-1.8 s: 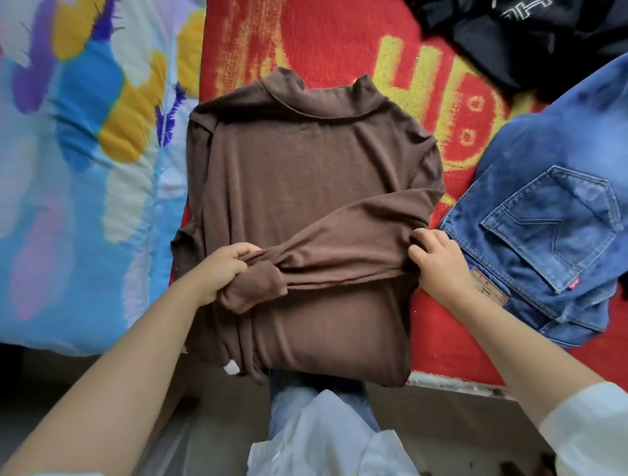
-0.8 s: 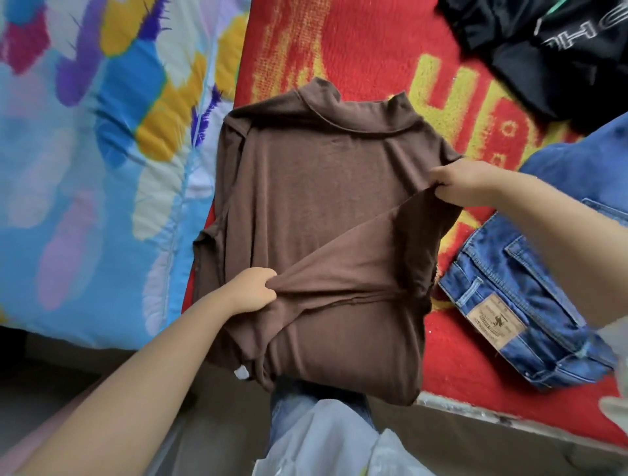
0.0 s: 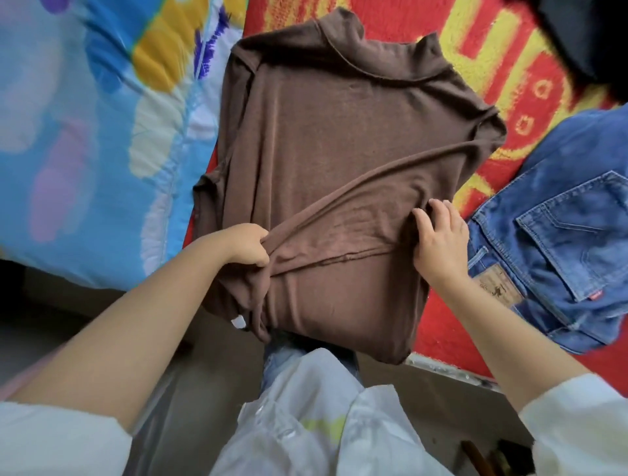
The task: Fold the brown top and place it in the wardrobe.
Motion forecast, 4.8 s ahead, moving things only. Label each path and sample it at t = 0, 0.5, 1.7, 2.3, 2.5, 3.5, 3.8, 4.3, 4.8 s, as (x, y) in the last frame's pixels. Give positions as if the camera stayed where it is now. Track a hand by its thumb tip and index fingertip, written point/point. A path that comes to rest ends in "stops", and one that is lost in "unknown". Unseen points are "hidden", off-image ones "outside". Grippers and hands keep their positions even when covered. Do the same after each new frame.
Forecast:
brown long-sleeved top: (339, 186) (343, 191) (321, 212) (319, 232) (337, 214) (342, 184) (341, 185) (351, 182) (313, 201)
left hand: (262, 261)/(262, 257) (241, 276)/(256, 277) (148, 286)/(154, 284) outside/(10, 162) (266, 276)/(261, 285) (245, 182)/(243, 155) (204, 168)/(209, 159) (197, 200)/(216, 189) (195, 198)/(212, 183)
right hand: (428, 244)/(420, 217) (462, 239)/(455, 218) (330, 277)/(308, 252) (339, 261)/(336, 255) (385, 261)/(385, 251) (399, 210)/(391, 189) (413, 327)/(415, 326) (335, 208)/(329, 213) (210, 129)/(231, 125)

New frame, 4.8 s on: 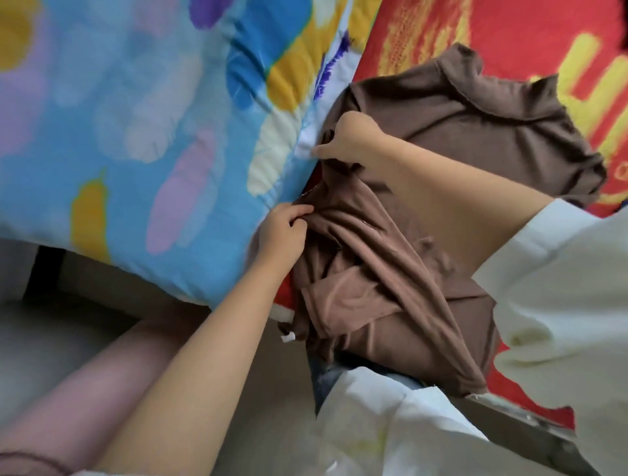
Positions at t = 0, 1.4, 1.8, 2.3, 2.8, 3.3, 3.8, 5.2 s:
brown long-sleeved top: (417, 231) (397, 212) (406, 203) (420, 229) (438, 222) (446, 249) (433, 244) (429, 241)
left hand: (295, 216)/(308, 202) (300, 202)/(287, 205) (294, 183)/(296, 198) (290, 180)/(295, 201) (336, 260)/(307, 243) (331, 323)/(334, 325) (324, 329)/(310, 323) (310, 351)/(278, 336)
right hand: (315, 149)/(344, 149) (341, 113)/(334, 91) (320, 92)/(326, 106) (401, 166)/(399, 153) (455, 337)/(468, 329) (485, 378)/(501, 375) (486, 345)/(489, 350) (467, 397)/(473, 375)

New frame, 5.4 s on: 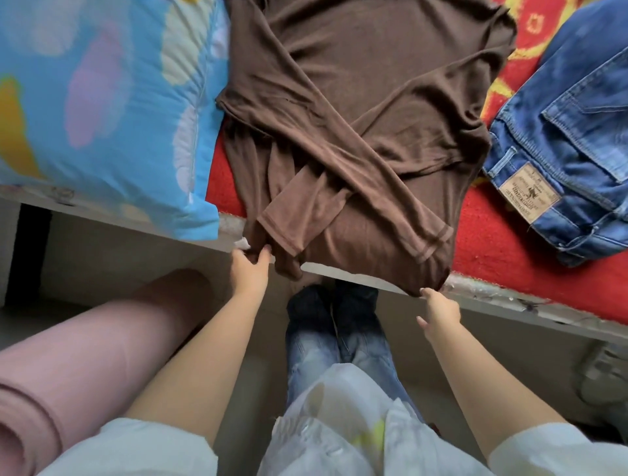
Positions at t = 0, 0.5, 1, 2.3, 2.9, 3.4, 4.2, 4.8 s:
brown long-sleeved top: (358, 133) (354, 137) (358, 185) (385, 103) (373, 105) (373, 116) (379, 91) (363, 116)
left hand: (266, 248)/(250, 251) (217, 261)/(222, 265) (221, 280)/(207, 293) outside/(238, 7) (234, 83)/(223, 109) (273, 35)/(274, 21) (346, 72)/(339, 38) (381, 148)/(355, 109)
right hand: (421, 292)/(434, 299) (415, 291)/(424, 287) (482, 322)/(472, 315) (589, 38)/(558, 41) (507, 115)/(516, 120) (499, 36)/(490, 27) (492, 95)/(513, 90) (490, 176)/(492, 186)

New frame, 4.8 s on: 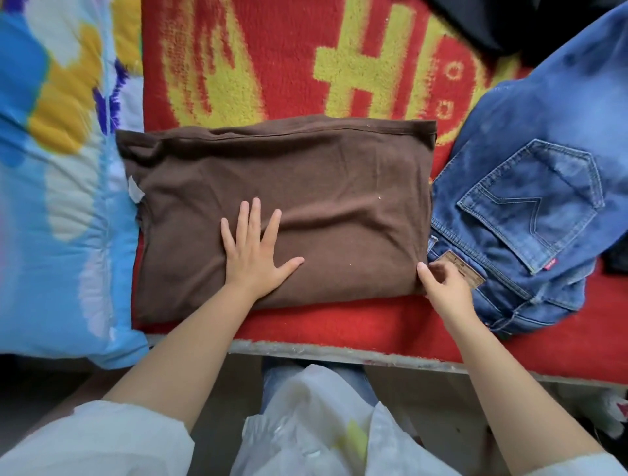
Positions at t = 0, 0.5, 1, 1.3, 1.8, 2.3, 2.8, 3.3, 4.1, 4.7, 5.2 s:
brown long-sleeved top: (283, 216) (287, 218) (237, 220) (176, 225) (195, 222) (230, 268) (225, 251) (229, 236) (267, 312) outside outside
left hand: (301, 254)/(274, 210) (266, 249)/(235, 208) (148, 287)/(125, 266) (110, 301)/(104, 284) (165, 282)/(140, 280) (198, 345)/(204, 330) (120, 256)/(150, 256) (206, 241)/(153, 227) (243, 312)/(255, 317) outside outside
right hand: (416, 264)/(421, 270) (399, 254)/(410, 251) (343, 230)/(320, 235) (133, 303)/(163, 284) (239, 255)/(248, 231) (276, 324)/(284, 310) (328, 230)/(311, 252) (243, 232)/(247, 208) (291, 294)/(304, 297) outside outside

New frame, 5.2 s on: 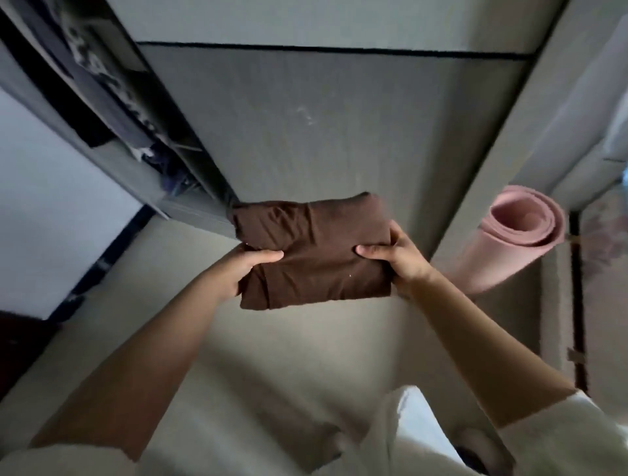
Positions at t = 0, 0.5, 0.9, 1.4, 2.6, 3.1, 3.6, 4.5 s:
brown long-sleeved top: (314, 251) (73, 118) (2, 30) outside hidden outside outside outside
left hand: (283, 257)/(290, 246) (60, 129)/(76, 129) outside outside unknown
right hand: (353, 258)/(363, 228) (85, 90)/(131, 100) (9, 0)/(34, 7) outside unknown

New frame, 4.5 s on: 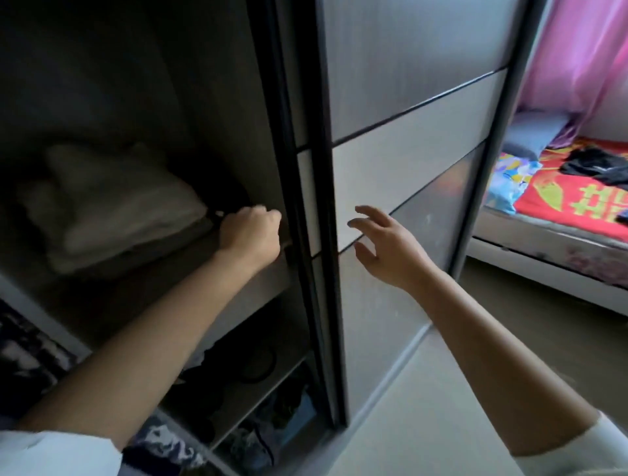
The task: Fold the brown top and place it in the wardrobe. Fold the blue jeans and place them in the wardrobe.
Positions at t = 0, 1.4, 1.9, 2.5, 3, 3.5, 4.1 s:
left hand: (270, 224)/(269, 221) outside outside outside outside outside outside
right hand: (354, 247)/(349, 233) outside outside outside outside outside outside

